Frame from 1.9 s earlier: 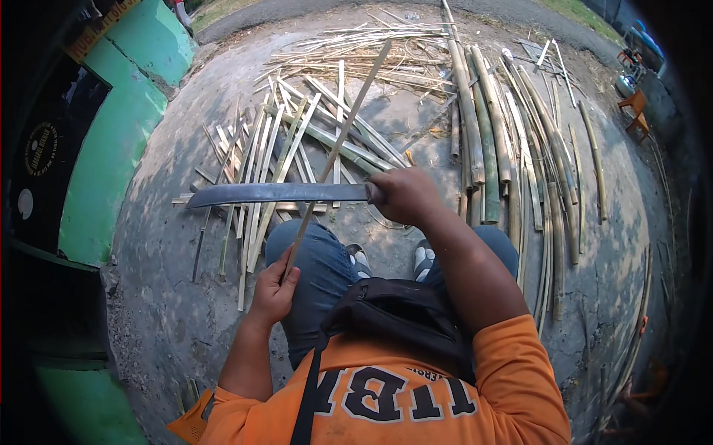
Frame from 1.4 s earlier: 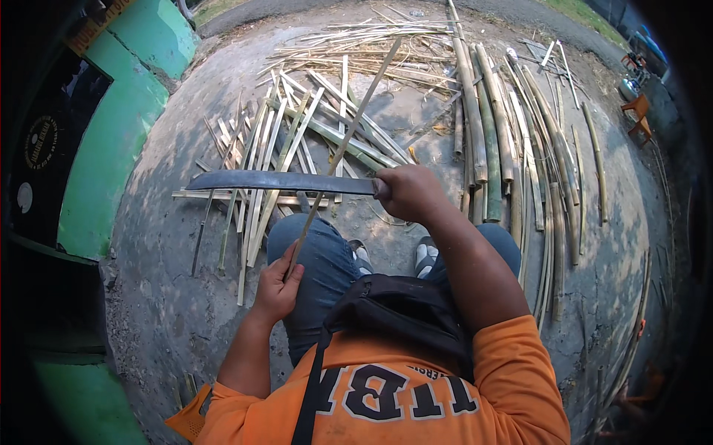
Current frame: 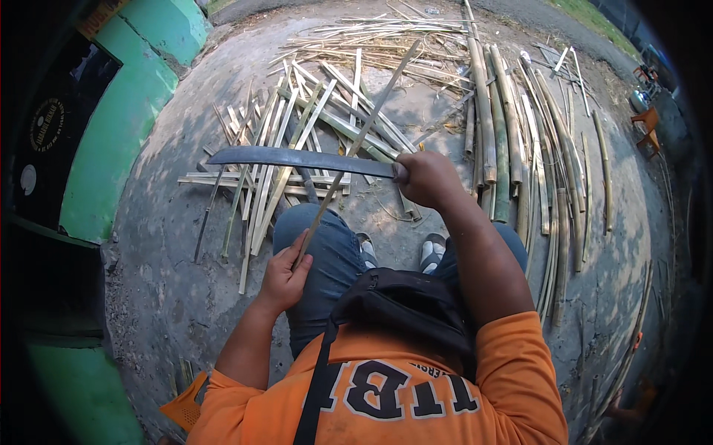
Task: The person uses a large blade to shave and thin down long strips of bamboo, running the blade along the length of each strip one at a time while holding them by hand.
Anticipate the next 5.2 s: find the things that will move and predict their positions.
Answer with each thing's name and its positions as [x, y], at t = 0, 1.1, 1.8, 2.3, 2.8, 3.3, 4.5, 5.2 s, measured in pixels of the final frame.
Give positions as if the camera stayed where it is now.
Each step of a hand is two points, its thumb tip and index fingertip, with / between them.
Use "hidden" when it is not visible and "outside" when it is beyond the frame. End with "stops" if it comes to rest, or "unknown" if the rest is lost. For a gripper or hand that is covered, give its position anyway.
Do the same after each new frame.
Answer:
machete: [321, 160] [334, 120] [310, 184] [312, 173] [313, 149] [325, 134] [310, 191] [315, 165]
long flat bamboo strip: [349, 158] [350, 157] [355, 161] [347, 157] [350, 154] [347, 155] [334, 169] [341, 165]
right hand: [399, 171]/[403, 172] [403, 159]/[404, 162] [394, 181]/[397, 181] [395, 170]/[398, 170] [394, 170]/[400, 172] [402, 169]/[407, 167] [388, 183]/[392, 183] [397, 172]/[403, 171]

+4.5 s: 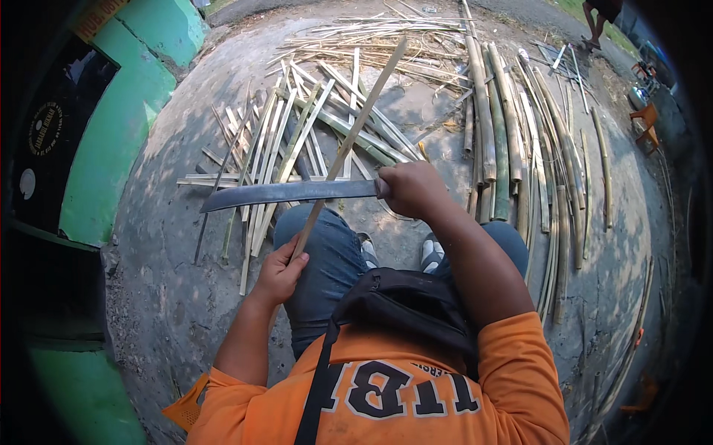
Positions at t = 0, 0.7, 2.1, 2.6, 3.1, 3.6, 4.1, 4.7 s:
machete: [312, 190] [317, 164] [312, 163] [334, 115] [361, 95] [379, 86] [351, 107] [362, 103]
long flat bamboo strip: [335, 168] [342, 165] [357, 162] [361, 150] [358, 151] [353, 158] [345, 161] [342, 167]
left hand: [305, 258]/[308, 239] [304, 254]/[307, 229] [315, 251]/[322, 225] stops
right hand: [390, 182]/[394, 182] [400, 170]/[405, 170] [398, 170]/[402, 167] [410, 156]/[414, 153] [422, 148]/[426, 148] [427, 148]/[429, 150] [415, 157]/[419, 156] [414, 154]/[417, 155]

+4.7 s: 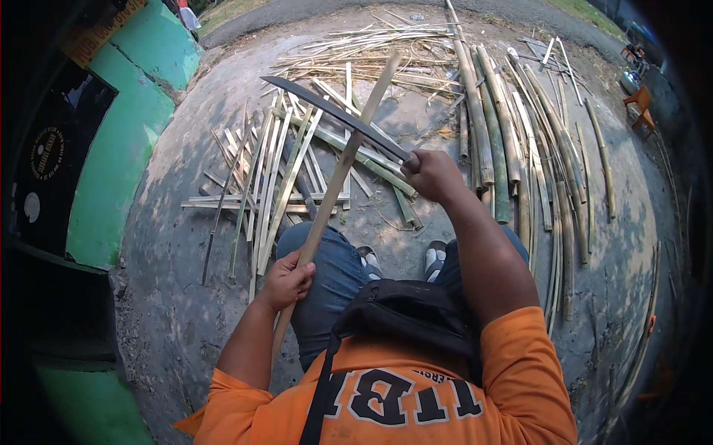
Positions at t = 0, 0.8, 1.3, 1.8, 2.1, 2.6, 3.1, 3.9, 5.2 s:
machete: [350, 120] [319, 175] [326, 147] [334, 141] [305, 201] [503, 117] [465, 97] [456, 100] [462, 118]
long flat bamboo strip: [335, 185] [335, 194] [341, 188] [333, 192] [331, 185] [329, 172] [370, 168] [382, 177] [374, 196]
left hand: [312, 264]/[320, 242] [314, 263]/[322, 245] [314, 265]/[321, 243] [312, 262]/[320, 243] [309, 264]/[316, 244] [308, 260]/[316, 232] [328, 239]/[340, 219] [343, 245]/[346, 222] [281, 341]/[274, 333]
right hand: [405, 166]/[408, 167] [390, 196]/[395, 191] [392, 185]/[399, 182] [391, 184]/[397, 182] [384, 190]/[388, 186] [463, 122]/[466, 130] [436, 120]/[425, 121] [419, 126]/[412, 131] [429, 127]/[424, 131]

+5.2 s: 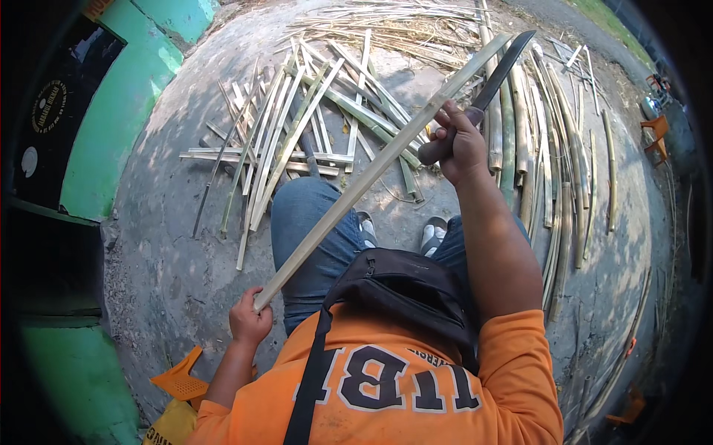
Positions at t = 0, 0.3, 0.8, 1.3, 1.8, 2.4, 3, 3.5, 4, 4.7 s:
machete: [486, 96] [499, 90] [318, 87] [302, 152] [289, 182] [295, 171] [298, 167] [302, 154] [295, 156] [308, 144]
long flat bamboo strip: [385, 158] [329, 137] [312, 109] [386, 104] [346, 108] [341, 104] [346, 109] [347, 108] [346, 109] [354, 105]
left hand: [268, 299]/[261, 290] [269, 290]/[264, 297] [279, 228]/[279, 235] [317, 209]/[308, 220] [280, 223]/[291, 244] [284, 216]/[295, 229] [288, 221]/[296, 235] stops
right hand: [452, 98]/[445, 102] [459, 95]/[456, 101] [398, 142]/[408, 140] [384, 169]/[390, 164] [381, 170]/[385, 165] [378, 173]/[385, 169] [382, 167]/[389, 165] [385, 162]/[391, 159] [382, 164]/[388, 161] [390, 154]/[396, 154]

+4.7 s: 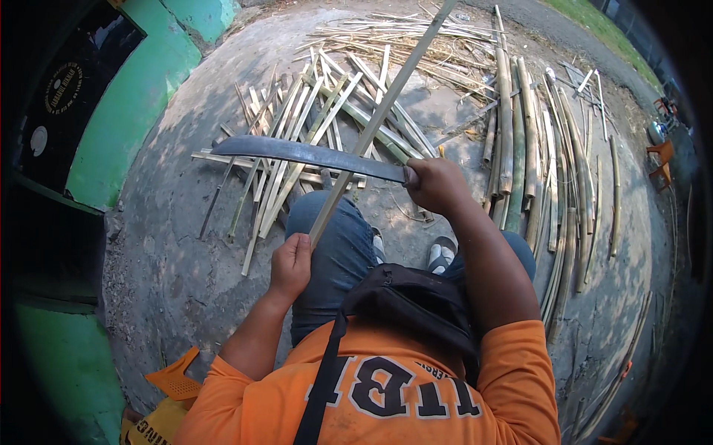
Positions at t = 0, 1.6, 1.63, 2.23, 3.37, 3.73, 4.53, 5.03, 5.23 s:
machete: [328, 158] [317, 170] [312, 181] [308, 207] [320, 162] [353, 115] [324, 173] [330, 159] [354, 118]
long flat bamboo strip: [374, 122] [371, 126] [371, 126] [382, 128] [379, 123] [380, 122] [388, 122] stops
right hand: [407, 174]/[413, 174] [402, 180]/[408, 180] [398, 183]/[405, 182] [391, 194]/[396, 191] [408, 171]/[413, 171] [432, 155]/[436, 155] [413, 172]/[418, 171] [420, 168]/[424, 165] [438, 149]/[442, 151]

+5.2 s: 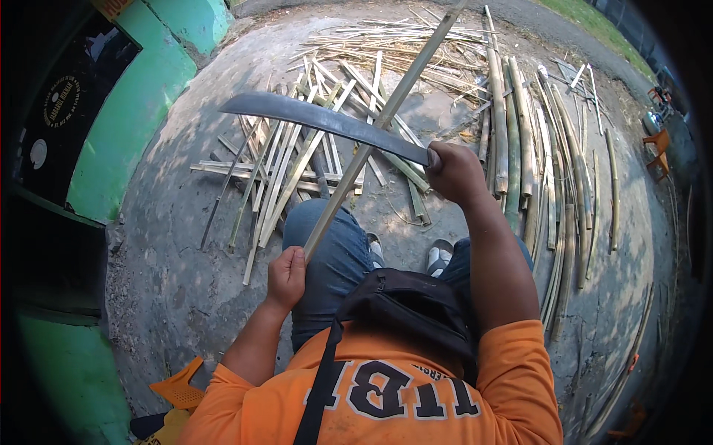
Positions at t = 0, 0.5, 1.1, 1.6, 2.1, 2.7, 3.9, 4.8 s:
machete: [345, 127] [326, 198] [320, 194] [317, 194] [355, 118] [349, 125] [333, 165] [336, 167]
long flat bamboo strip: [378, 129] [386, 126] [380, 123] [386, 123] [383, 121] [381, 118] [402, 108] [392, 122]
right hand: [429, 154]/[433, 156] [408, 187]/[412, 183] [400, 187]/[405, 184] [399, 195]/[401, 190] [428, 165]/[433, 165] [424, 169]/[431, 169] [412, 179]/[421, 178] [410, 186]/[419, 182]

